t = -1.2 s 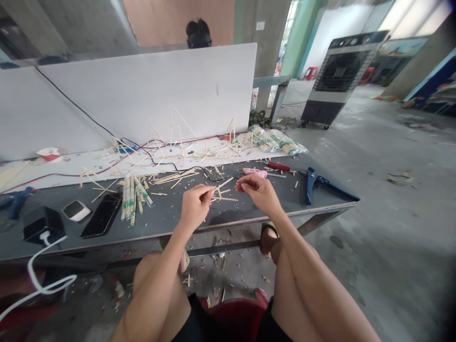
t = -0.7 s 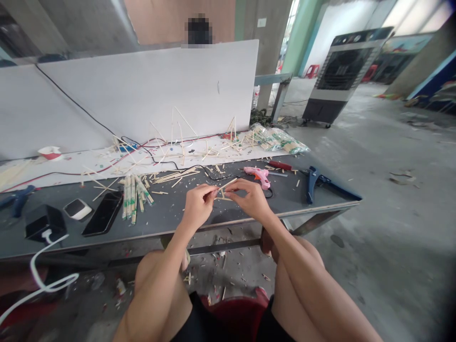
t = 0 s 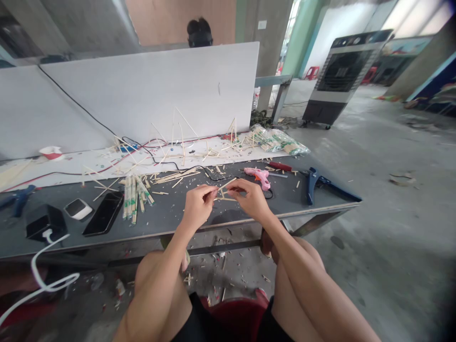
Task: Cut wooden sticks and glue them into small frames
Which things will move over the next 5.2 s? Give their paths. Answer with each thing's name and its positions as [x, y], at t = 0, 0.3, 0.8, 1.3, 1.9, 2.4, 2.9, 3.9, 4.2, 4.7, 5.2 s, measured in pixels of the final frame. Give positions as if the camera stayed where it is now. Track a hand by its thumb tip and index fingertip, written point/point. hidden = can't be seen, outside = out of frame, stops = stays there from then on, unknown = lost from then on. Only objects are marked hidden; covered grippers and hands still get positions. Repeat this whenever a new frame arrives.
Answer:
small wooden stick frame: [222, 192] [222, 192] [221, 192] [221, 193] [222, 193] [222, 193] [222, 193] [222, 193] [227, 195] [231, 203] [231, 203]
left hand: [216, 191]/[221, 192] [216, 191]/[220, 192] [215, 190]/[219, 191] [214, 190]/[219, 191] [216, 190]/[221, 191] [216, 190]/[221, 191] [216, 191]/[220, 191] [216, 190]/[221, 191] [221, 193]/[226, 191] [224, 197]/[229, 198] [227, 204]/[232, 203]
right hand: [229, 191]/[227, 191] [228, 191]/[225, 193] [228, 192]/[228, 192] [227, 192]/[227, 193] [227, 192]/[228, 193] [227, 193]/[228, 193] [227, 193]/[228, 193] [228, 194]/[229, 193] [250, 184]/[251, 183] [249, 196]/[247, 196] [238, 201]/[236, 203]

